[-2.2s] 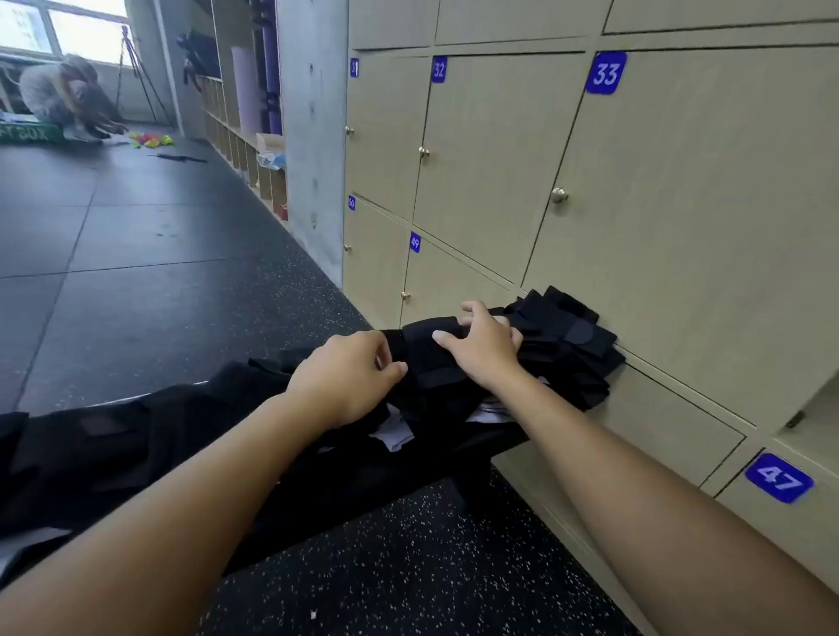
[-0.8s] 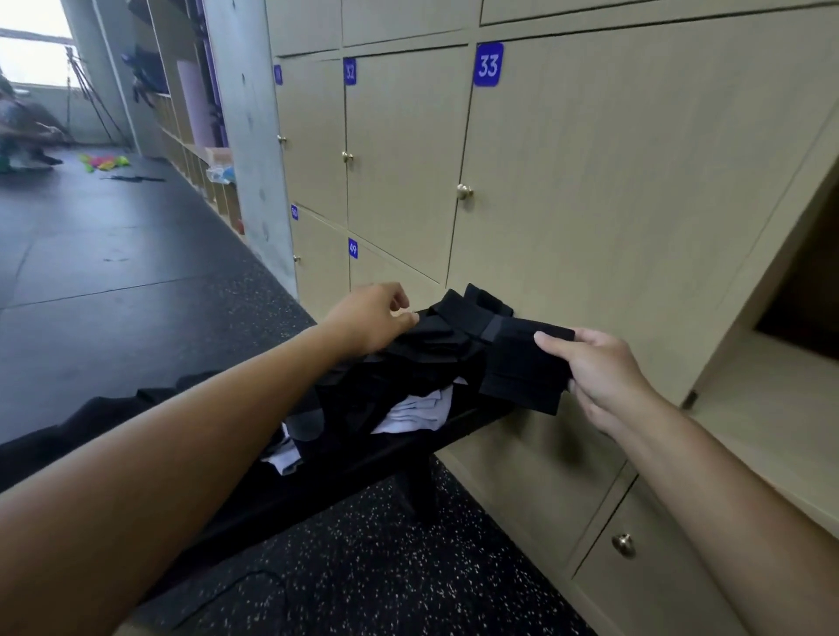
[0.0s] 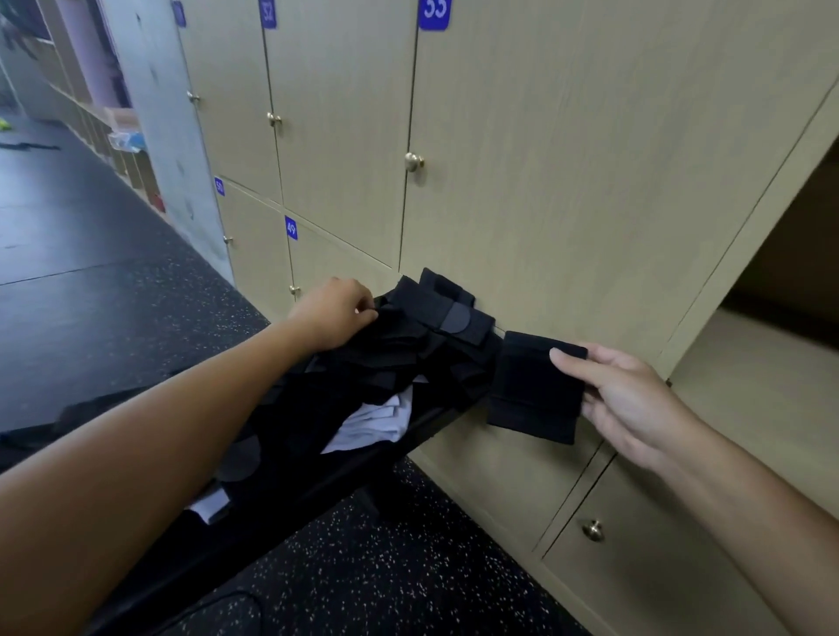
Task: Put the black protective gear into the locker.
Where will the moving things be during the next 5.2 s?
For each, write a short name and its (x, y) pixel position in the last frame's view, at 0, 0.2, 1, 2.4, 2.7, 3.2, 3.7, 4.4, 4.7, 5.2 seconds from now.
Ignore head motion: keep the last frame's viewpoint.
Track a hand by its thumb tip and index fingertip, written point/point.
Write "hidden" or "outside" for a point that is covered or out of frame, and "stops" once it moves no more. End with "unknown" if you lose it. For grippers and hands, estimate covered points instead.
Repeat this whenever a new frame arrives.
black folded wrist guard: (537, 387) (558, 393) (750, 353) (736, 386) (707, 377) (718, 359) (727, 359) stops
black folded wrist guard: (381, 312) (382, 285) (578, 332) (616, 413) (594, 423) (612, 419) (683, 424) (696, 405) (683, 385) (695, 388)
left hand: (372, 310)/(367, 314) (374, 264)/(371, 275) (565, 281)/(565, 317) (606, 370)/(604, 402) (597, 386)/(580, 402) (595, 387)/(604, 404) (649, 407)/(647, 412) (571, 422)/(561, 435) (467, 400)/(464, 411) (336, 401)/(334, 413)
right hand: (552, 356)/(545, 346) (581, 363)/(565, 351) (829, 336)/(818, 322) (704, 412)/(714, 394) (691, 394)/(699, 382) (729, 371)/(734, 365) (724, 435)/(709, 417) (734, 389)/(725, 386) (686, 389)/(692, 394) (693, 376)/(713, 419)

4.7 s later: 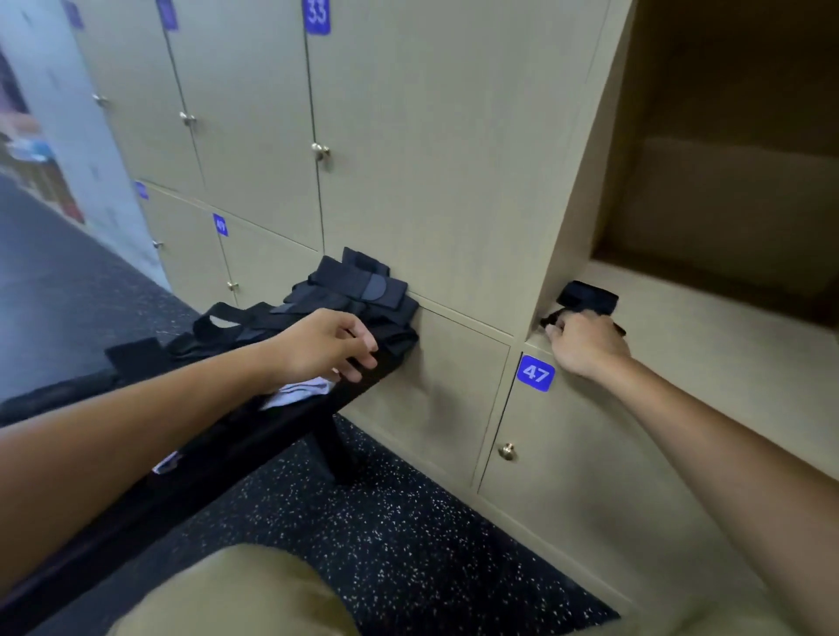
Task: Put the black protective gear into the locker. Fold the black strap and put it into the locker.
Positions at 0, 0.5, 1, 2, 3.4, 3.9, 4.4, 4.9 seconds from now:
short folded black strap: (138, 358) (138, 358) (138, 358) (144, 354) (477, 328) (475, 347) (600, 393) (677, 408)
black perforated strap: hidden hidden hidden (254, 324) (577, 328) (681, 335) (766, 341) (821, 342)
left hand: (370, 341)/(370, 352) (259, 355)/(260, 366) (145, 388)/(147, 393) (152, 366)/(136, 354) (476, 327)/(463, 323) (515, 284)/(519, 321) (614, 358)/(602, 337) (695, 386)/(694, 367)
right hand: (554, 321)/(563, 325) (528, 297)/(546, 328) (280, 343)/(286, 309) (278, 315)/(280, 306) (603, 326)/(600, 338) (708, 313)/(698, 333) (813, 326)/(813, 366) outside

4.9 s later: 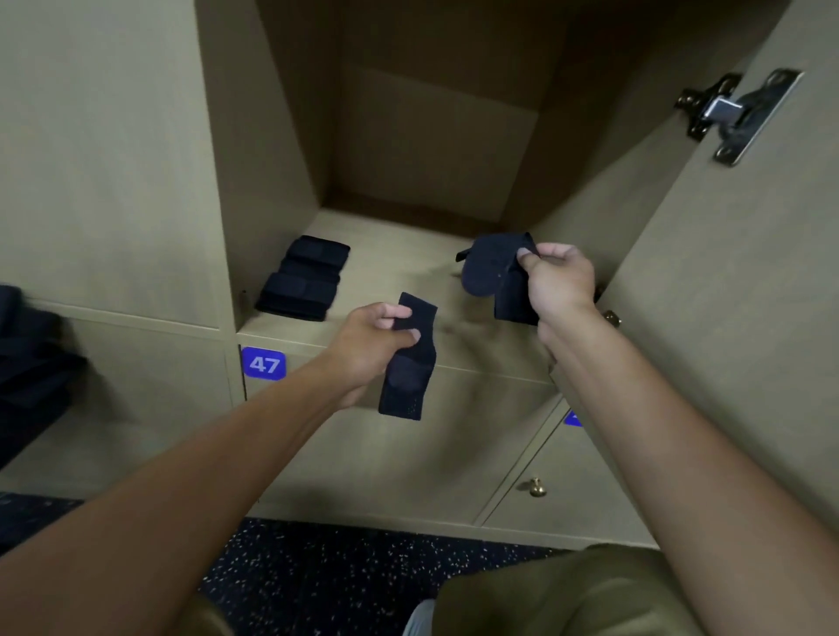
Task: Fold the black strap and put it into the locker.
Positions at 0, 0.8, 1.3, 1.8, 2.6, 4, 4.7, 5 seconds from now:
short folded black strap: (410, 357) (472, 342) (458, 328) (488, 302) hidden hidden hidden hidden
black perforated strap: (496, 269) (438, 272) (374, 279) (365, 288) (354, 313) (378, 270) (367, 320) (372, 329)
black perforated strap: hidden hidden hidden hidden hidden (312, 378) (290, 382) (287, 375)
left hand: (415, 335)/(414, 314) (461, 259)/(409, 233) (404, 276)/(378, 233) (398, 291)/(379, 248) (393, 313)/(380, 274) (312, 305)/(326, 300) (305, 309)/(274, 280) (313, 305)/(271, 288)
right hand: (519, 248)/(530, 245) (465, 259)/(465, 243) (468, 263)/(456, 264) (437, 325)/(462, 311) (473, 291)/(486, 293) (420, 229)/(416, 244) (389, 283)/(381, 293) (400, 290)/(385, 303)

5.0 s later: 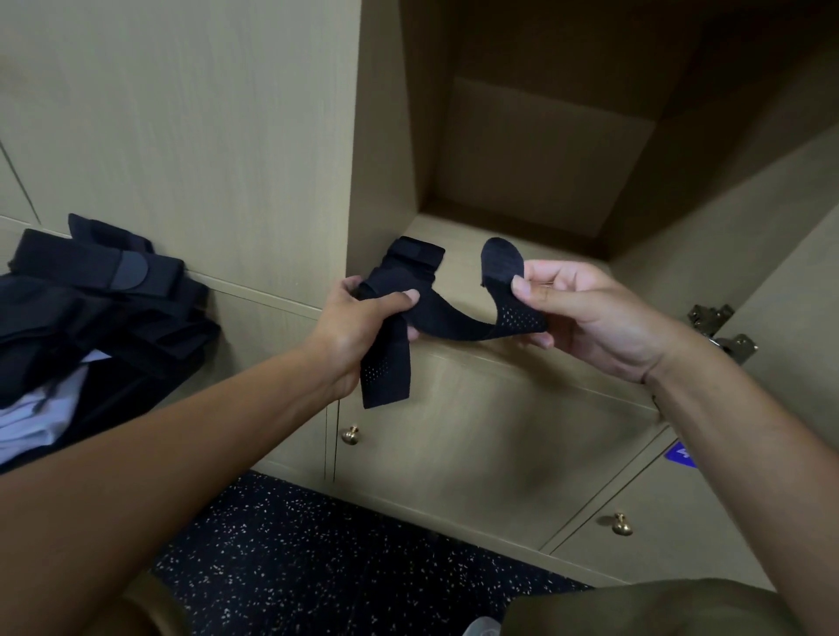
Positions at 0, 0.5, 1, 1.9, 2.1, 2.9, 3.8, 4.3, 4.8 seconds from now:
black perforated strap: (472, 325) (523, 284) (529, 294) (513, 276) (500, 283) (472, 306) (488, 316) (477, 311) (484, 307)
black perforated strap: (385, 361) (429, 415) (413, 420) (478, 403) (450, 403) (418, 395) (429, 399) (423, 395) (433, 379)
left hand: (419, 296)/(379, 278) (465, 338)/(483, 408) (472, 394)/(458, 425) (490, 357)/(457, 311) (477, 345)/(478, 319) (499, 347)/(437, 309) (464, 329)/(455, 343) (441, 302)/(439, 323) (444, 280)/(448, 303)
right hand: (510, 287)/(489, 301) (568, 213)/(568, 231) (590, 224)/(585, 233) (550, 219)/(552, 233) (542, 227)/(542, 233) (473, 297)/(469, 324) (478, 310)/(476, 322) (477, 310)/(476, 316) (487, 305)/(493, 308)

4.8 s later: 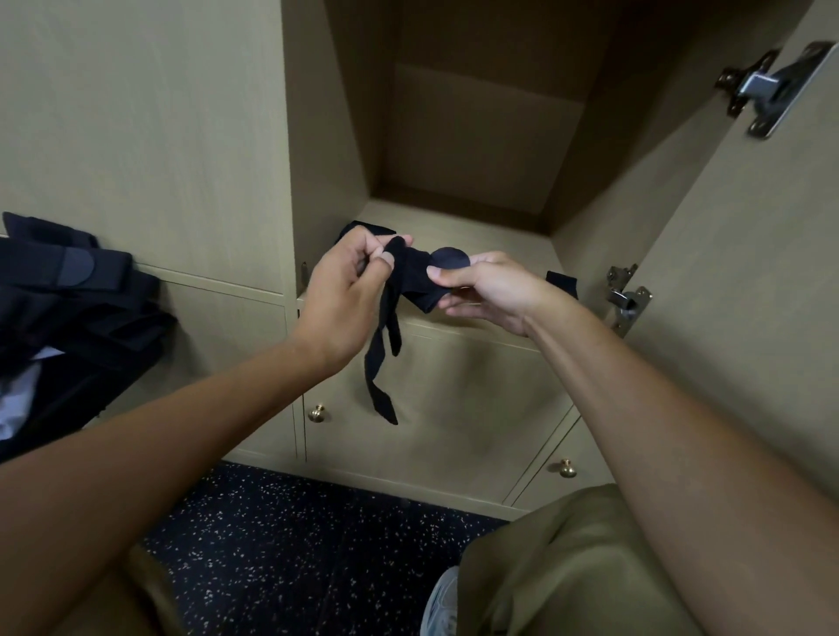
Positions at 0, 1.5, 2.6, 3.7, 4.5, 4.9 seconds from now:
black perforated strap: (422, 278) (423, 291) (382, 299) (459, 256) (549, 257) (582, 273)
black perforated strap: (378, 344) (318, 400) (314, 389) (422, 374) (508, 406) (511, 418)
left hand: (382, 254)/(386, 274) (404, 308)/(387, 325) (384, 258)/(392, 283) (452, 254)/(450, 263) (537, 252)/(533, 246) (571, 287)/(559, 274)
right hand: (426, 276)/(434, 280) (472, 213)/(457, 226) (411, 258)/(413, 257) (465, 276)/(445, 303) (510, 376)/(517, 363) (509, 391)/(517, 378)

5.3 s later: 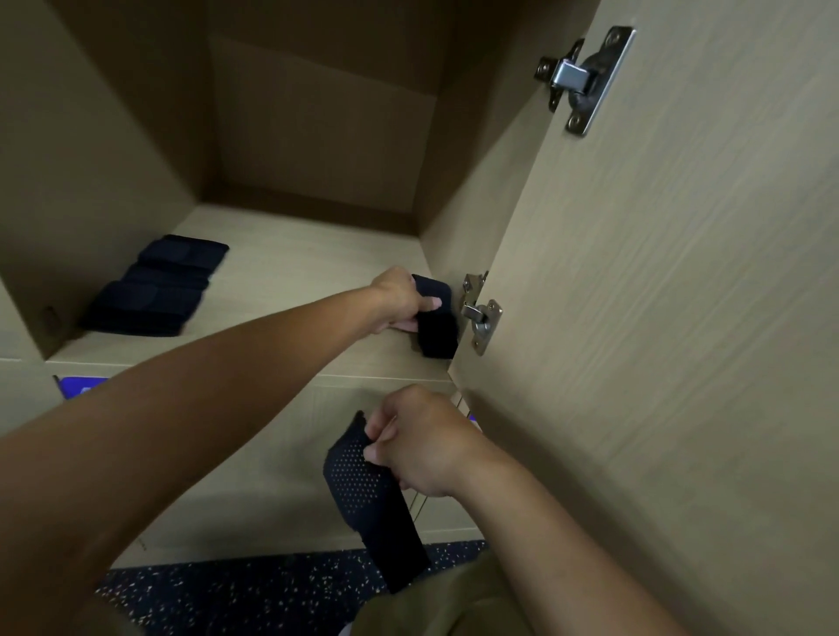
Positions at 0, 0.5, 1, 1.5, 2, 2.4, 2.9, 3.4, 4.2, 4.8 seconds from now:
black perforated strap: (434, 311) (438, 314) (412, 322) (412, 322) (412, 322) (412, 322) (412, 322) (412, 322) hidden hidden
black perforated strap: (371, 498) (365, 510) (371, 463) (303, 414) (278, 423) (322, 392) (307, 397) (391, 303) (436, 311) (436, 317)
left hand: (438, 304)/(426, 298) (436, 325)/(426, 306) (365, 307)/(357, 310) (303, 375)/(299, 368) (292, 343)/(281, 338) (318, 370)/(298, 360) (318, 360)/(321, 336) (382, 303)/(382, 265) (434, 326)/(429, 290) (450, 324)/(433, 287)
right hand: (365, 451)/(369, 445) (353, 453)/(351, 443) (373, 396)/(375, 389) (362, 312)/(362, 310) (320, 337)/(314, 335) (366, 321)/(366, 324) (367, 395)/(374, 394) (371, 483)/(403, 470) (367, 509)/(397, 485) (357, 503)/(390, 482)

